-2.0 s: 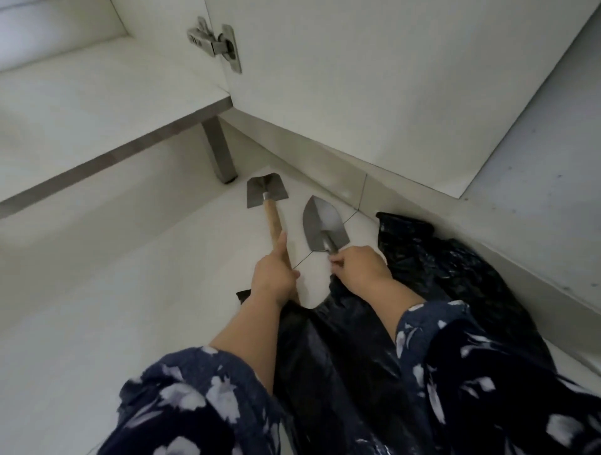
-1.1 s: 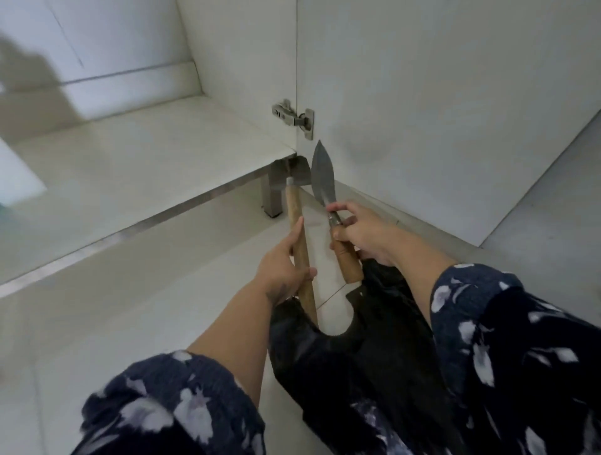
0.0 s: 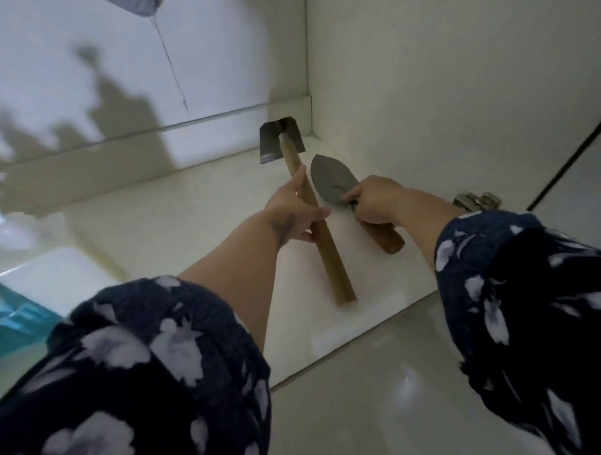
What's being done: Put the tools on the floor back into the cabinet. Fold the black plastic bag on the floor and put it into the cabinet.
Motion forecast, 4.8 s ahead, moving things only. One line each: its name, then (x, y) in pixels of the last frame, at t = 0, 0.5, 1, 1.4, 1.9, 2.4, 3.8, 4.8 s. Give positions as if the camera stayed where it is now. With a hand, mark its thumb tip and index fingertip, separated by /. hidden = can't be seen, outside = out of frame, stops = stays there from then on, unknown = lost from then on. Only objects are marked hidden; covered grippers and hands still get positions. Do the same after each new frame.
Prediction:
small hoe with wooden handle: (309, 205) (310, 191) (304, 190) stops
trowel with wooden handle: (353, 202) (350, 183) stops
black plastic bag: (600, 454) (600, 454) (600, 454) (600, 454) (600, 454) outside outside outside
left hand: (328, 214)/(302, 167) (326, 191)/(301, 156) (359, 298)/(333, 276) outside outside outside outside outside
right hand: (359, 206)/(349, 193) (354, 190)/(353, 179) (403, 293)/(413, 266) unknown

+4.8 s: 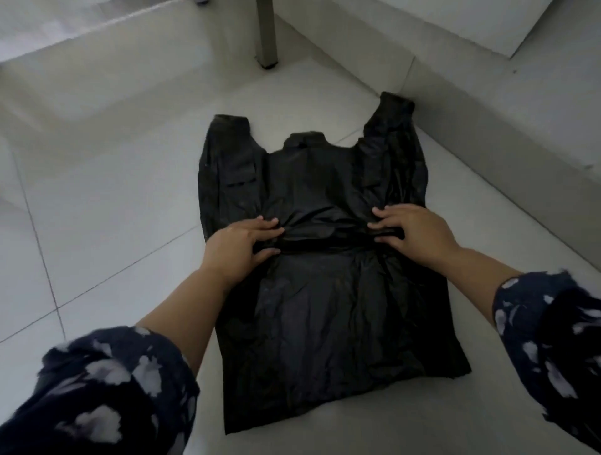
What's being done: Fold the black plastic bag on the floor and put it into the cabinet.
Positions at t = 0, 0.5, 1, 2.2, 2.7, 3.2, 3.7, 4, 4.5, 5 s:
black plastic bag: (327, 258) (332, 250) (347, 229) (331, 239) (319, 238) (305, 230) (295, 226) (290, 221) (293, 233) (292, 174)
left hand: (280, 249)/(284, 226) (223, 174)/(233, 169) (197, 167)/(232, 122) (278, 163)/(284, 162) (316, 219)/(297, 176) (310, 221)/(289, 178) (281, 233)/(286, 178) (265, 239)/(263, 189) (257, 236)/(262, 214) (190, 126)/(199, 119)
right hand: (373, 240)/(367, 221) (421, 150)/(409, 138) (444, 132)/(409, 98) (379, 197)/(372, 174) (339, 229)/(332, 199) (327, 226)/(309, 191) (324, 222)/(318, 186) (328, 228)/(321, 180) (334, 225)/(331, 210) (366, 91)/(367, 78)

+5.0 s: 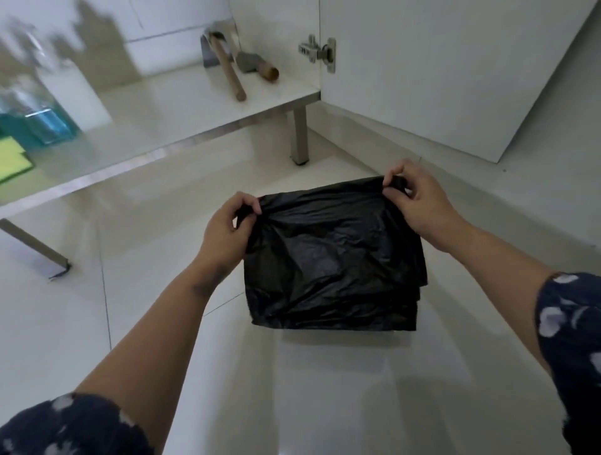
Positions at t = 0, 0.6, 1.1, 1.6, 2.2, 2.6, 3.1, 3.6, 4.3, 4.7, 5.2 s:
black plastic bag: (333, 255) (328, 297) (323, 299) (328, 310) (320, 318) (286, 255) (209, 125) (184, 111) (169, 99) (169, 86) (169, 86)
left hand: (251, 217)/(260, 213) (285, 294)/(279, 256) (280, 277)/(273, 263) (334, 319)/(309, 274) (301, 320)/(274, 288) (257, 257)/(228, 223) (144, 108)/(103, 68) (149, 108)/(117, 81) (122, 90)/(110, 90) (113, 121)/(121, 123) (50, 107)/(65, 118)
right hand: (385, 190)/(385, 184) (362, 269)/(356, 243) (356, 267)/(356, 249) (348, 323)/(351, 270) (341, 327)/(358, 282) (314, 263)/(325, 221) (205, 91)/(218, 46) (190, 87)/(193, 58) (191, 74)/(194, 61) (165, 98)/(177, 86) (115, 80)/(145, 75)

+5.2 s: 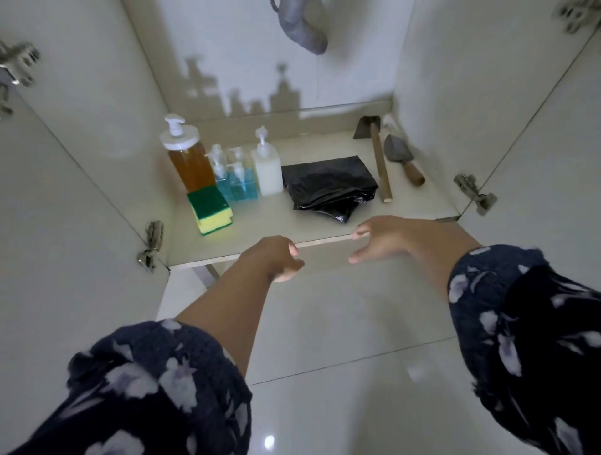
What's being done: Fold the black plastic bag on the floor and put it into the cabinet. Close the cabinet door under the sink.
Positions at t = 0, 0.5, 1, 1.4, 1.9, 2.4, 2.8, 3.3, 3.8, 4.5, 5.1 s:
light wood cabinet door: (61, 272) (61, 272) (61, 272) (67, 301) (84, 307) (131, 285) (184, 256) (214, 244) (228, 209) (215, 205) (202, 200)
light wood cabinet door: (549, 178) (549, 178) (549, 178) (549, 178) (549, 178) (549, 178) (549, 178) (549, 178) (549, 178) (549, 178) (589, 219)
left hand: (301, 259)/(297, 251) (170, 196)/(179, 200) unknown
right hand: (348, 258)/(353, 231) (328, 175)/(329, 152) unknown

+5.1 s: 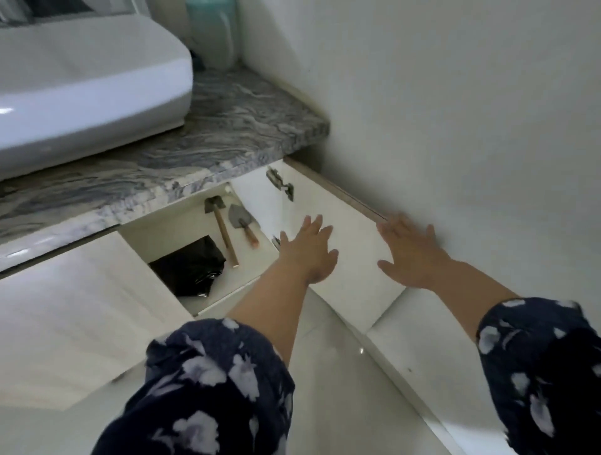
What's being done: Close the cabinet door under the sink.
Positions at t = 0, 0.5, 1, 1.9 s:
light wood cabinet door: (343, 249) (370, 245) (361, 273) (215, 261)
left hand: (334, 246)/(329, 220) (392, 222)/(376, 201) (374, 245)/(356, 219) (206, 277)/(180, 246)
right hand: (377, 257)/(380, 219) (412, 265)/(414, 228) (387, 289)/(382, 253) (246, 257)/(207, 225)

